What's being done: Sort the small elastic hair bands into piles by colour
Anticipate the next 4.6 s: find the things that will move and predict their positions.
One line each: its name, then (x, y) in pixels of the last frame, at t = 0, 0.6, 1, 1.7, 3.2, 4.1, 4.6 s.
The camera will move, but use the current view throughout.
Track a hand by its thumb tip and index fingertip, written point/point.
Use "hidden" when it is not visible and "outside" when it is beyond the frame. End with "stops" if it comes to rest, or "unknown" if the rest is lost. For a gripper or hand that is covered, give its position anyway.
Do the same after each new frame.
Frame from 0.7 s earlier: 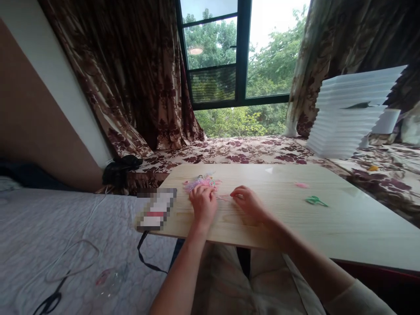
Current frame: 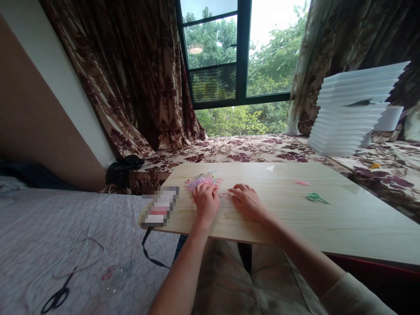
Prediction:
right hand: (233, 196)/(227, 191) (236, 193)/(232, 192) (235, 193)/(233, 196) (237, 191)/(236, 195) (233, 196)/(230, 198) (236, 195)/(231, 196) (233, 196)/(232, 200)

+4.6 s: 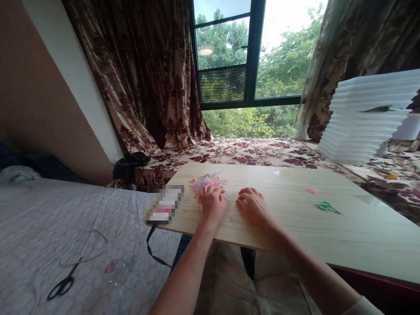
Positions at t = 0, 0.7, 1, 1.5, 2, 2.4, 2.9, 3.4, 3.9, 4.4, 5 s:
small pale elastic band: (237, 201) (239, 195) (239, 194) (285, 192) (314, 193) (316, 204) hidden hidden hidden hidden hidden
right hand: (238, 199)/(238, 203) (242, 197)/(236, 196) (243, 197)/(237, 194) (286, 193)/(281, 193) (316, 193)/(314, 197) (320, 202)/(320, 203) (334, 204)/(315, 198) (281, 202)/(266, 201) (234, 198)/(232, 198) (236, 197)/(234, 198) (238, 195)/(235, 200)

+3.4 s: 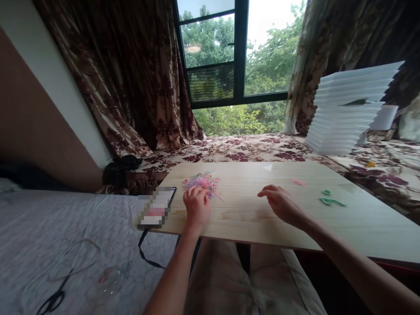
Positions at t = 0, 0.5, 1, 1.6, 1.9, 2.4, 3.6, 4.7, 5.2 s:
small pale pink elastic band: hidden (223, 197) (226, 195) (228, 193) (254, 190) (305, 188) hidden (298, 191) (298, 191)
right hand: (270, 196)/(257, 196) (226, 195)/(225, 195) (227, 194)/(226, 195) (230, 192)/(227, 197) (254, 188)/(253, 193) (306, 186)/(304, 189) (286, 184)/(283, 187) (221, 192)/(219, 194) (224, 191)/(222, 194)

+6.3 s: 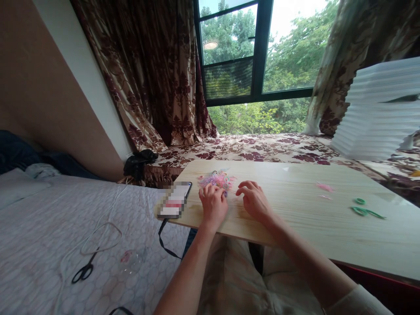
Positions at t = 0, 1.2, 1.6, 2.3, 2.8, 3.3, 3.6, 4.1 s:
small pink elastic band: (236, 195) (241, 196) (317, 192) (337, 197) (329, 189) stops
right hand: (247, 197)/(235, 197) (243, 195)/(242, 200) (316, 191)/(313, 194) (338, 196)/(335, 200) (330, 187)/(327, 192) (329, 189)/(327, 193) (339, 193)/(337, 196) (350, 194)/(340, 195)

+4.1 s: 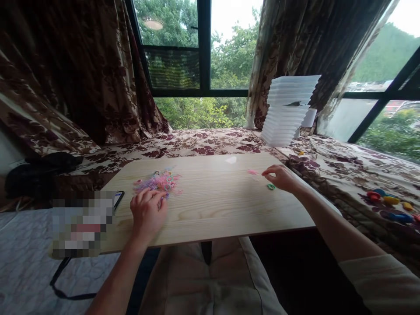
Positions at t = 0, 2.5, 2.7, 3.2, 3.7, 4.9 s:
left hand: (163, 198)/(165, 195) (166, 200)/(169, 192) (165, 191)/(167, 188) (156, 198)/(163, 192) (142, 197)/(150, 189) (158, 196)/(164, 189)
right hand: (266, 175)/(261, 177) (272, 183)/(256, 179) (255, 180)/(241, 177) (188, 188)/(182, 190) (188, 189)/(181, 191) (188, 186)/(186, 191)

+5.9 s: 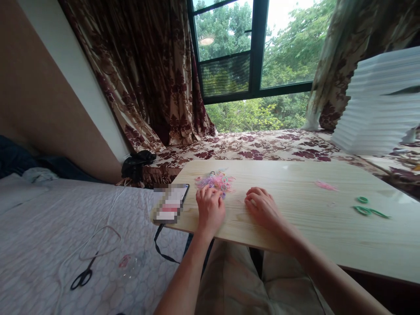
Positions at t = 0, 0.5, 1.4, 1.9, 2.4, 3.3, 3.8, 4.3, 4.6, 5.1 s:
small pink elastic band: (246, 201) (243, 200) (245, 196) (251, 193) (345, 188) (330, 187) hidden hidden hidden hidden
small pink elastic band: hidden hidden hidden hidden hidden hidden (234, 180) (234, 188) (238, 191) (240, 195)
right hand: (246, 199)/(245, 205) (243, 199)/(240, 201) (245, 194)/(243, 199) (251, 190)/(250, 196) (344, 187)/(339, 190) (352, 180)/(343, 181) (261, 190)/(254, 191) (248, 193)/(233, 188) (251, 194)/(237, 192) (251, 195)/(239, 195)

